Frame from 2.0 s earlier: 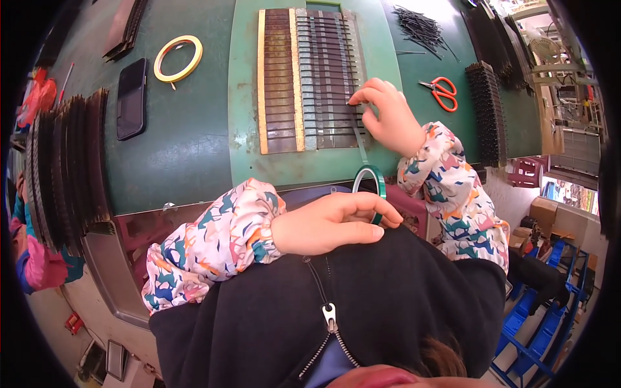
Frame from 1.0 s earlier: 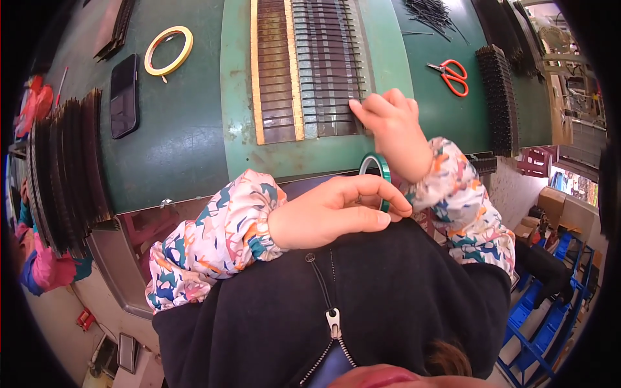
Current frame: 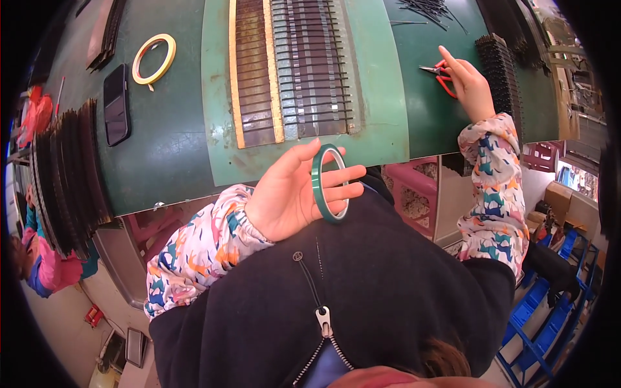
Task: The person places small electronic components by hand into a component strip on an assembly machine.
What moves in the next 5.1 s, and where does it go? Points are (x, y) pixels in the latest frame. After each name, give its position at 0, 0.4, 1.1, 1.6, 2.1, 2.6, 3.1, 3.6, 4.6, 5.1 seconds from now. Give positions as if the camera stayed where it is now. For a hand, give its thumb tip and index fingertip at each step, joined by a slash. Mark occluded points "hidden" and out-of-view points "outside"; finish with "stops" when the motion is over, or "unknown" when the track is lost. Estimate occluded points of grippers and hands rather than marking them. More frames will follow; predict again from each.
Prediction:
green tape roll: (331, 183) (326, 185) (176, 222) (156, 223) (145, 223) hidden hidden hidden hidden hidden
red-handled scissors: (442, 76) (409, 113) (422, 76) (427, 69) (431, 64) stops
dark strip with taped rows of components: (312, 66) (312, 66) (312, 66) (337, 54) (394, 53) (511, 102) (505, 81) stops
plain dark brown strip: hidden hidden hidden hidden (65, 174) (42, 181) (258, 47) (316, 53) (316, 53) (314, 45)
bunch of thin black components: hidden hidden hidden hidden hidden hidden hidden hidden (417, 19) outside
left hand: (312, 139)/(340, 152) (308, 144)/(340, 150) (152, 189)/(188, 171) (153, 209)/(161, 208) (65, 177)/(56, 179) (54, 184)/(51, 183) (220, 19)/(215, 10) (219, 38)/(220, 23) (211, 43)/(219, 37) (332, 100)/(354, 68)
right hand: (450, 75)/(440, 54) (420, 115)/(412, 91) (412, 48)/(399, 29) outside outside (533, 168)/(528, 160) (399, 36)/(387, 15) (396, 33)/(395, 23) (432, 29)/(429, 22) outside

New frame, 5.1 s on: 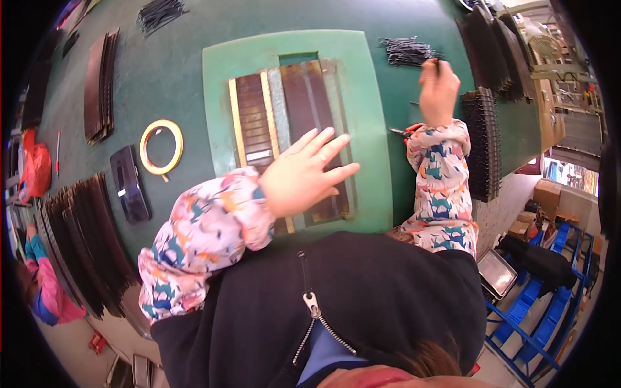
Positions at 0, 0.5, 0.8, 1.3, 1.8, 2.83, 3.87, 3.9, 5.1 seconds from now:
plain dark brown strip: (313, 131) (315, 149) (315, 137) stops
bunch of thin black components: (436, 67) (377, 84) (342, 87) (338, 67) (324, 69) (318, 78) (327, 81) (327, 82) (338, 87)
left hand: (331, 189)/(349, 163) (312, 130)/(315, 95) (314, 93)/(313, 80) (293, 128)/(291, 109) (279, 117)/(281, 98) (277, 122)/(280, 96) (276, 123)/(276, 109) (276, 123)/(277, 109) (279, 126)/(279, 115)
right hand: (420, 66)/(420, 65) (368, 85)/(360, 96) (332, 94)/(329, 99) (331, 78)/(336, 84) (318, 78)/(328, 83) (318, 84)/(324, 87) (322, 91)/(328, 95) (321, 91)/(328, 96) (330, 98)/(339, 101)

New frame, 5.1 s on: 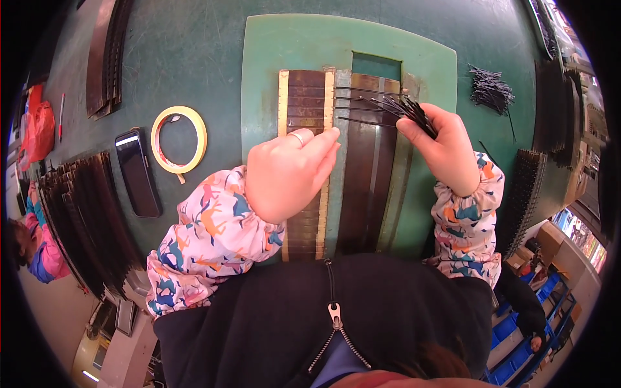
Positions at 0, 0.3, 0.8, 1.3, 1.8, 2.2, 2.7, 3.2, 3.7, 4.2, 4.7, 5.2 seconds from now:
bunch of thin black components: (412, 113) (416, 114) (400, 169) (401, 121) (453, 116) (397, 130) (450, 119) (369, 130) (456, 131) (411, 152) (396, 137) (434, 152)
left hand: (333, 146)/(336, 133) (345, 155)/(344, 142) (367, 177)/(365, 171) (329, 151)/(334, 138) (328, 150)/(341, 120) (331, 161)/(340, 138) (329, 159)/(341, 129) (336, 168)/(338, 150) (331, 166)/(339, 139) (345, 178)/(344, 155) (332, 175)/(341, 155) (330, 177)/(340, 157)
right hand: (400, 126)/(407, 128) (403, 126)/(410, 129) (398, 156)/(399, 147) (395, 126)/(401, 124) (426, 123)/(429, 112) (382, 138)/(387, 132) (426, 124)/(427, 128) (367, 146)/(375, 142) (436, 147)/(430, 147) (393, 167)/(391, 166) (387, 151)/(389, 151) (415, 160)/(418, 163)

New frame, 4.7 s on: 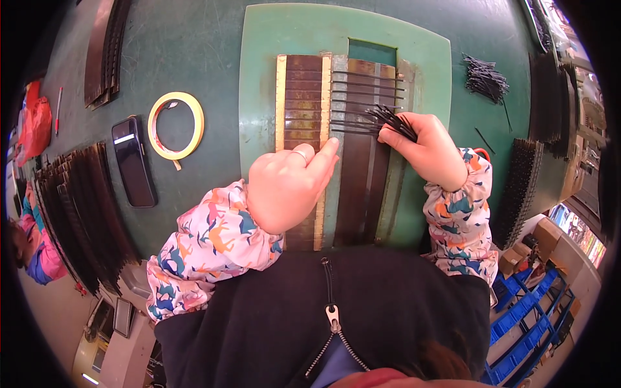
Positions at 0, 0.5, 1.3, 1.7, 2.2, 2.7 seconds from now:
bunch of thin black components: (392, 122) (430, 137) (424, 144) (399, 152) (384, 141) (387, 152)
left hand: (329, 160)/(337, 140) (327, 162)/(336, 141) (334, 168)/(343, 143) (324, 173)/(324, 162) (324, 178)/(332, 162) (323, 180)/(335, 156)
right hand: (383, 136)/(385, 137) (411, 145)/(414, 149) (407, 156)/(407, 157) (386, 163)/(391, 165) (377, 151)/(384, 156) (391, 160)/(398, 166)

